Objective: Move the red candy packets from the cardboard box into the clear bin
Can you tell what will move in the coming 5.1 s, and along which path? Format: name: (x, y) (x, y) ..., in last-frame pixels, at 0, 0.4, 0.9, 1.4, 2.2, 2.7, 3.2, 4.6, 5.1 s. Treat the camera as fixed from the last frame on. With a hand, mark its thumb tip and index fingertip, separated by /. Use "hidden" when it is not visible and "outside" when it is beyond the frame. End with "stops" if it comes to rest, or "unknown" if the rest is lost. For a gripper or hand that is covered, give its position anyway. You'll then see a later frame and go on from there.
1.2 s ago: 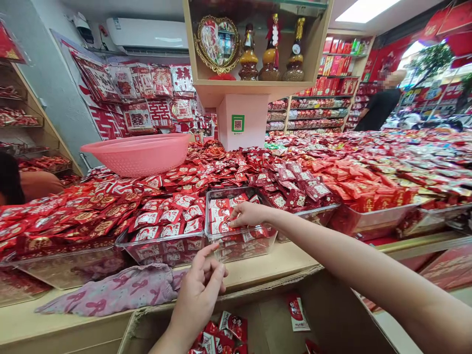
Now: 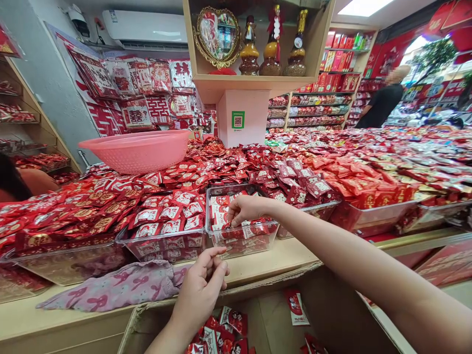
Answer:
red and white candy packet: hidden hidden hidden hidden hidden hidden hidden (246, 269) (250, 210)
left hand: (226, 261)/(227, 252) (227, 261)/(228, 253) (227, 262)/(229, 254) (229, 263)/(230, 255) (228, 263)/(230, 257) (230, 265)/(231, 260) (230, 264)/(231, 258) (238, 268)/(250, 261) (228, 235)/(232, 225)
right hand: (233, 228)/(230, 223) (236, 229)/(235, 225) (231, 222)/(237, 225) (231, 223)/(235, 226) (249, 281)/(243, 281) unknown

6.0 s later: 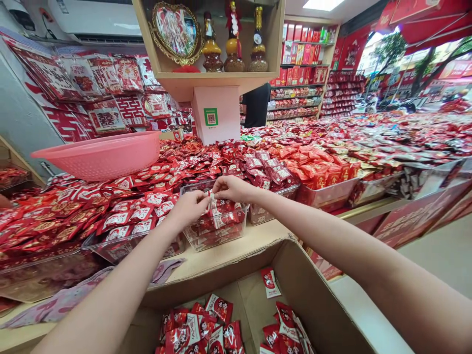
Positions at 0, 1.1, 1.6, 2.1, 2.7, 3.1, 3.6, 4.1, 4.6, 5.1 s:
red and white candy packet: hidden hidden hidden hidden hidden hidden hidden hidden (212, 276) (217, 264)
left hand: (213, 199)/(210, 208) (205, 217)/(205, 203) (191, 217)/(192, 204) (208, 215)/(212, 216) (211, 215)/(216, 214) (207, 212)/(212, 212) (178, 261)/(183, 251) (201, 303)/(214, 295) (201, 250)/(205, 240) (208, 258)/(210, 248)
right hand: (215, 198)/(216, 196) (229, 201)/(234, 220) (228, 194)/(229, 200) (230, 208)/(224, 209) (233, 211)/(226, 211) (234, 210)/(227, 211) (229, 239)/(225, 245) outside (211, 260)/(225, 272) (215, 267)/(225, 266)

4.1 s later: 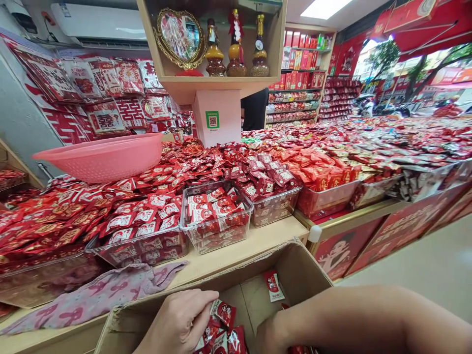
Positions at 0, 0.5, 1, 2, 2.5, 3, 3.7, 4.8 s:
red and white candy packet: hidden (220, 278) (224, 266) (229, 193) hidden hidden hidden hidden
red and white candy packet: hidden hidden hidden (214, 266) (214, 265) (212, 260) hidden (235, 180)
left hand: (208, 306)/(221, 297) (208, 252)/(211, 241) (215, 260)/(216, 249) (214, 267)/(217, 261) (215, 267)/(218, 259) (208, 260)/(212, 249) (211, 220)/(217, 215) (253, 193)/(243, 181)
right hand: outside (219, 261)/(233, 273) (223, 268)/(232, 267) (244, 212)/(236, 204) (234, 198)/(235, 199) (231, 193)/(234, 196) (242, 197)/(245, 203) (236, 189)/(238, 186)

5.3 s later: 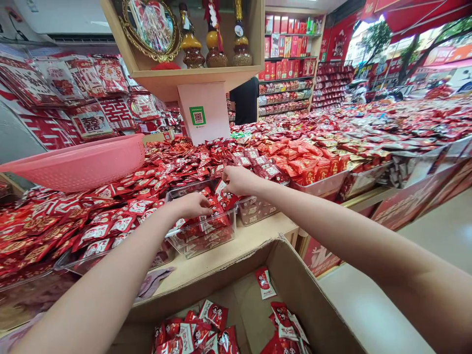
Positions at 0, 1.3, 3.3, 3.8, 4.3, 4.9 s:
red and white candy packet: hidden hidden hidden hidden outside (202, 320)
left hand: (213, 212)/(211, 212) (204, 221)/(215, 215) (183, 232)/(190, 224) (199, 317)/(212, 306) (191, 324)/(200, 295) (189, 296)/(197, 313)
right hand: (226, 190)/(225, 180) (227, 211)/(221, 213) (213, 252)/(207, 256) outside outside (202, 292)/(213, 314)

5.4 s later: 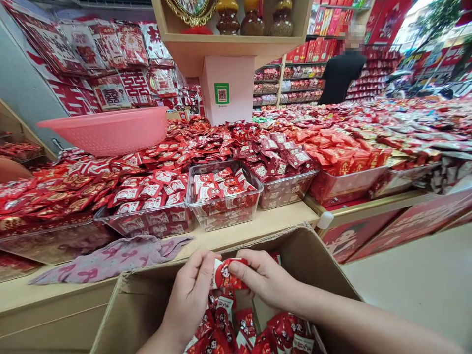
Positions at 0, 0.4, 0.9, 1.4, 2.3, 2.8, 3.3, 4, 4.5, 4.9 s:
red and white candy packet: (227, 273) (230, 270) (222, 272) (213, 257) (223, 260) (224, 247) (225, 250) (228, 258) (227, 163) (226, 176)
left hand: (217, 259)/(223, 264) (224, 257)/(226, 265) (217, 260)/(220, 273) (207, 243)/(206, 256) (207, 250)/(213, 238) (217, 251)/(201, 222) (218, 260)/(207, 226) (224, 259)/(223, 236) (191, 237)/(197, 227) (189, 239)/(197, 229)
right hand: (230, 267)/(242, 281) (235, 255)/(244, 272) (224, 251)/(236, 267) (220, 246)/(234, 259) (229, 244)/(239, 261) (236, 234)/(244, 252) (237, 234)/(246, 253) (237, 243)/(248, 263) (236, 161)/(236, 160) (231, 175)/(226, 171)

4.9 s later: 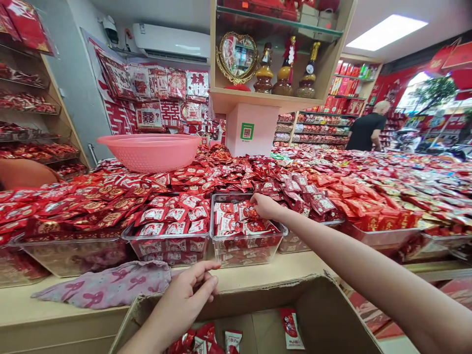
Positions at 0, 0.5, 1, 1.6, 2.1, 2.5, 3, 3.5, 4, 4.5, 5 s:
left hand: (218, 277)/(224, 265) (218, 278)/(223, 269) (218, 275)/(223, 267) (217, 275)/(223, 266) (217, 275)/(222, 265) (218, 275)/(223, 265) (218, 276)/(224, 266) (220, 281)/(226, 269) (232, 285)/(235, 269) (246, 294)/(241, 263) (233, 277)/(230, 280)
right hand: (257, 209)/(251, 204) (229, 198)/(231, 198) (229, 202)/(231, 200) (237, 219)/(237, 214) (232, 223)/(240, 225) (234, 223)/(234, 223) (243, 305)/(237, 316) outside (240, 295)/(239, 284) (252, 284)/(245, 283) (244, 301)/(245, 297)

